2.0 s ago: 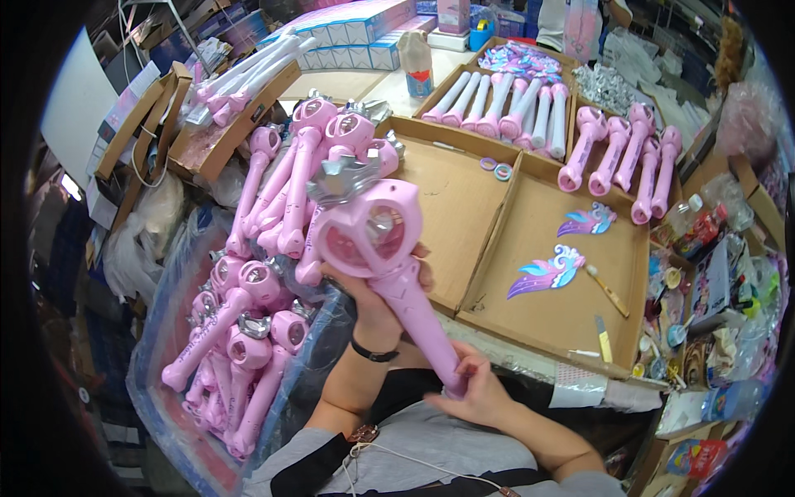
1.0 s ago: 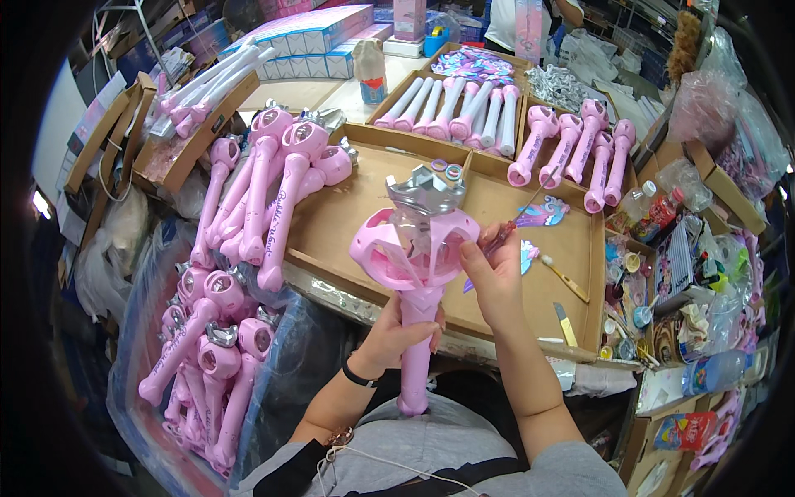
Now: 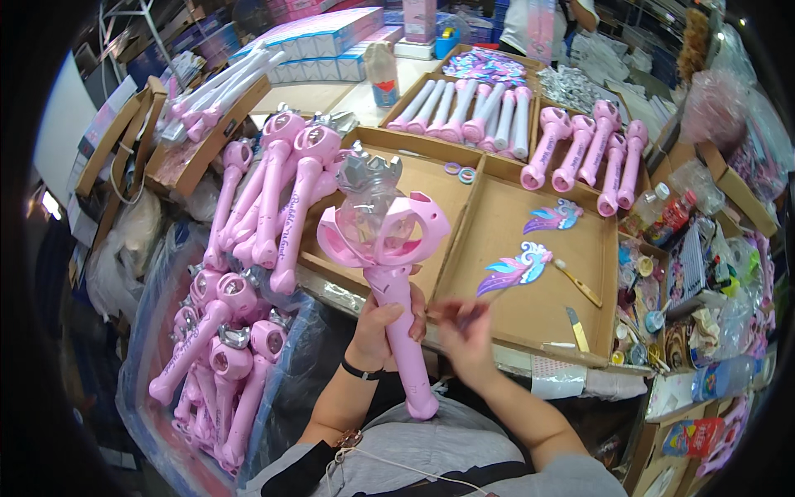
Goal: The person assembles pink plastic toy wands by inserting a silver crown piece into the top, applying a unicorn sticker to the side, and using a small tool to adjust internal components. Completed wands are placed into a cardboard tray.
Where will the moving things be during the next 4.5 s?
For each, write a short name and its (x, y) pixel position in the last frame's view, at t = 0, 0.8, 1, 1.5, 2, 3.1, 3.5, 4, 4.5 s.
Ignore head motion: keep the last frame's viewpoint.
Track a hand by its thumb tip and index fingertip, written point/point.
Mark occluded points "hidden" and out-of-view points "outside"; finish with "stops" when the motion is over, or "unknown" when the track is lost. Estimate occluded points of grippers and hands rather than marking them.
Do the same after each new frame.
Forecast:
pink toy wand with silver crown: (389, 276) (350, 300) (352, 301) (359, 309) (393, 346) (435, 395) (425, 380) (416, 381) (349, 327)
small red-handled screwdriver: (472, 311) (471, 330) (470, 335) (469, 347) (485, 347) (517, 397) (544, 325) (535, 318) (465, 346)
left hand: (399, 308)/(416, 268) (326, 285)/(372, 230) (330, 290)/(373, 237) (313, 305)/(377, 263) (352, 404)/(392, 296) (410, 451)/(445, 351) (366, 413)/(438, 325) (369, 417)/(429, 329) (307, 294)/(361, 282)
right hand: (428, 332)/(458, 313) (414, 411)/(438, 385) (413, 412)/(437, 385) (478, 361)/(484, 348) (496, 365)/(500, 348) (530, 407)/(530, 404) (498, 365)/(528, 346) (475, 364)/(506, 354) (467, 363)/(467, 360)

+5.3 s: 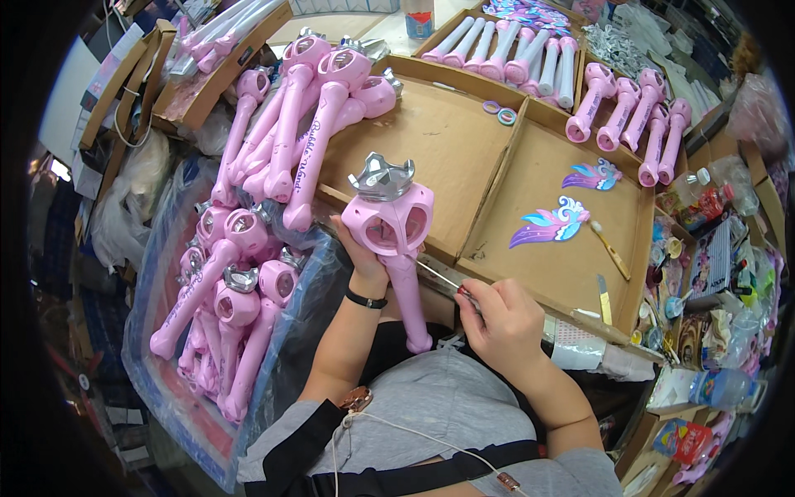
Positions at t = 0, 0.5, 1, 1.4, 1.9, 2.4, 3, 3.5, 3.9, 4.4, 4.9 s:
pink toy wand with silver crown: (396, 252) (406, 253) (422, 260) (442, 282) (444, 300) (470, 323) (462, 332) (462, 337) (460, 325) (464, 316) (467, 315)
small red-handled screwdriver: (456, 287) (469, 285) (481, 286) (507, 310) (511, 321) hidden hidden (523, 364) (527, 351) (531, 336) (522, 335)
left hand: (320, 220)/(391, 197) (328, 224)/(384, 193) (387, 255)/(425, 229) (469, 321)/(480, 273) (487, 318)/(495, 277) (454, 307)/(474, 282) (460, 354)/(473, 302) (459, 357)/(470, 307) (451, 314)/(466, 289) (443, 326)/(466, 292) (459, 339)/(465, 287)
right hand: (466, 299)/(472, 288) (479, 298)/(484, 287) (485, 298)/(492, 290) (509, 318)/(518, 307) (508, 333)/(522, 323) (516, 326)/(509, 337) (506, 351)/(531, 354) (510, 334)/(516, 366) (509, 342)/(512, 330) (514, 336)/(516, 328) (512, 339)/(516, 322)

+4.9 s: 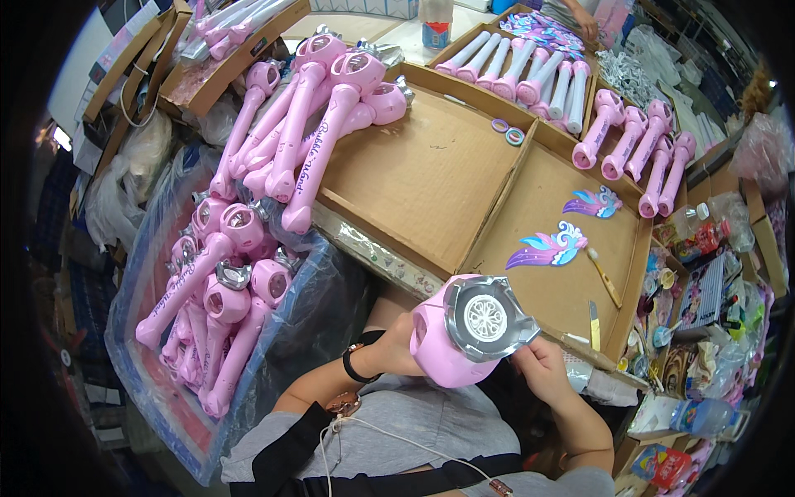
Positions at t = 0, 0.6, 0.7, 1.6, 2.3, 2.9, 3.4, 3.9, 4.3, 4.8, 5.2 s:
pink toy wand with silver crown: (461, 333) (457, 329) (458, 329) (418, 243) (416, 241) (432, 246) (436, 250) (436, 250) (439, 253) (454, 266) (451, 270)
small red-handled screwdriver: (513, 356) (502, 353) (502, 353) (525, 342) (526, 329) (514, 271) (524, 282) (516, 283) (507, 294) (496, 324) (494, 326)
left hand: (451, 356)/(460, 305) (451, 347)/(463, 304) (452, 347)/(463, 303) (377, 224)/(442, 226) (358, 220)/(433, 222) (375, 222)/(447, 235) (386, 222)/(452, 238) (421, 248)/(439, 229) (446, 272)/(437, 235) (450, 310)/(436, 259) (449, 315)/(432, 263)
right hand: (502, 359)/(507, 342) (507, 343)/(499, 345) (506, 344)/(499, 344) (519, 351)/(531, 336) (520, 337)/(533, 322) (521, 293)/(533, 277) (531, 299)/(542, 287) (524, 298)/(532, 290) (509, 305)/(517, 298) (499, 325)/(495, 333) (492, 331)/(494, 326)

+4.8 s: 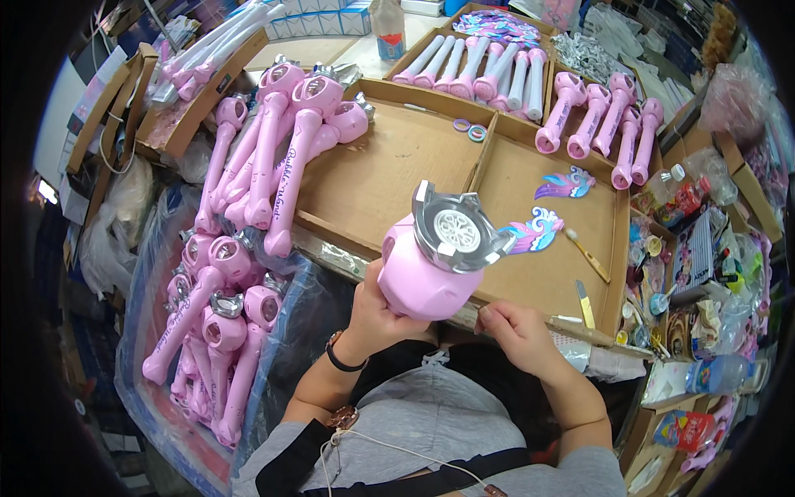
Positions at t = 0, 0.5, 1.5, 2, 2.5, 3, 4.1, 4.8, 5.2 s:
pink toy wand with silver crown: (429, 266) (427, 271) (414, 304) (401, 383) (416, 387) (413, 382) (369, 266) (432, 249) (438, 261)
small red-handled screwdriver: (479, 316) (478, 319) (466, 326) (463, 378) (474, 373) (469, 375) (498, 330) (465, 339) (540, 206)
left hand: (431, 308)/(410, 262) (432, 314)/(407, 266) (440, 327)/(433, 283) (391, 396)/(418, 358) (408, 415)/(427, 362) (404, 412)/(422, 356) (367, 287)/(403, 249) (450, 286)/(447, 244) (453, 307)/(453, 259)
right hand: (482, 316)/(481, 325) (475, 323)/(478, 319) (468, 337)/(468, 335) (466, 388)/(468, 382) (478, 360)/(475, 385) (473, 377)/(468, 381) (479, 354)/(493, 347) (428, 358)/(456, 340) (497, 232)/(510, 229)

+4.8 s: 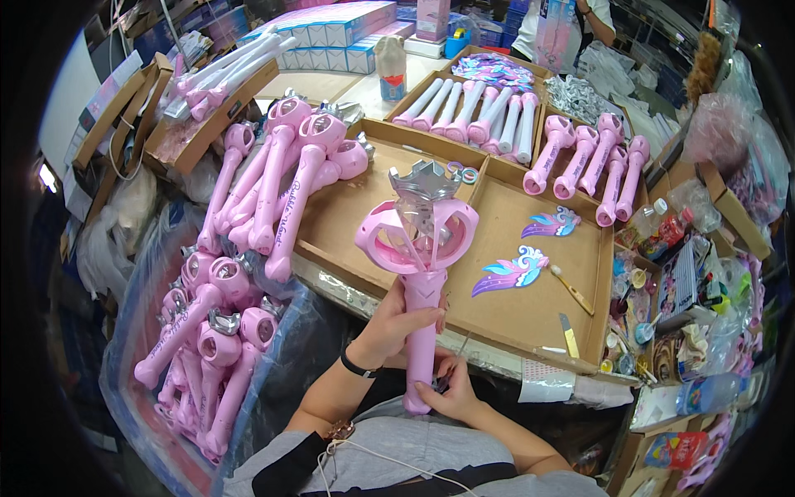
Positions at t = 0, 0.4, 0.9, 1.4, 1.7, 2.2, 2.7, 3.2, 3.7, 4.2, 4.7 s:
pink toy wand with silver crown: (422, 282) (427, 292) (417, 291) (408, 299) (397, 292) (390, 288) (394, 286) (414, 284) (406, 290) (402, 269) (437, 282)
small red-handled screwdriver: (452, 368) (528, 245) (520, 258) (490, 288) (471, 318) (460, 319) (462, 325) (470, 337) (463, 329) (513, 329) (513, 329)
left hand: (438, 315)/(437, 277) (440, 334)/(442, 291) (438, 331)/(437, 288) (357, 277)/(421, 265) (354, 260)/(409, 256) (357, 262)/(400, 255) (373, 283)/(397, 272) (415, 317)/(398, 270) (412, 311)/(397, 270) (355, 249)/(420, 253) (451, 315)/(439, 267)
right hand: (416, 385)/(443, 368) (482, 266)/(494, 264) (480, 256)/(490, 260) (443, 303)/(463, 302) (459, 333)/(461, 324) (461, 335)/(466, 315) (469, 338)/(473, 324) (473, 328)/(457, 346) (470, 343)/(467, 342) (426, 381)/(443, 333) (410, 377)/(425, 341)

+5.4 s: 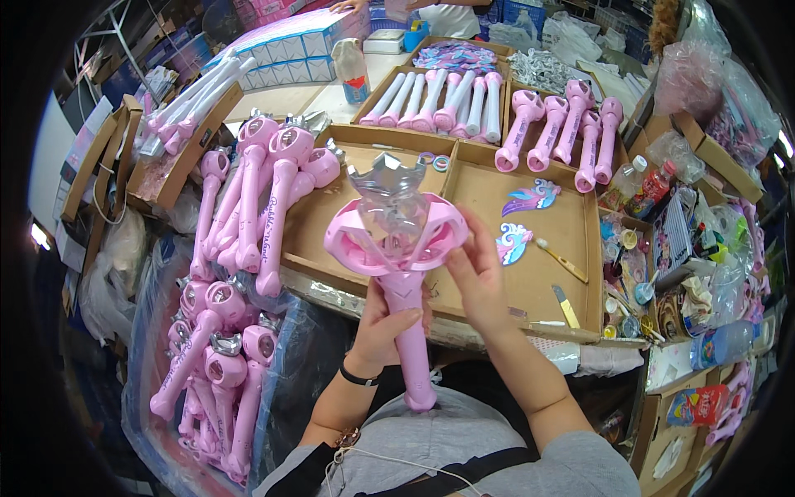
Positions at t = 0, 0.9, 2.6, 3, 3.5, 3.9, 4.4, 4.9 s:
pink toy wand with silver crown: (401, 281) (391, 264) (381, 285) (381, 286) (395, 288) (413, 269) (409, 274) (395, 280)
left hand: (419, 317)/(407, 265) (382, 282)/(392, 241) (362, 248)/(337, 220) (354, 247)/(337, 223) (321, 267)/(369, 232) (403, 277)/(396, 241) (424, 296)/(411, 256) (412, 311)/(404, 267)
right hand: (448, 253)/(459, 209) (401, 376)/(409, 344) (422, 393)/(425, 353) (422, 396)/(425, 357) (433, 405)/(410, 377) (409, 367)/(419, 348) (405, 368)/(418, 347) (430, 330)/(434, 303)

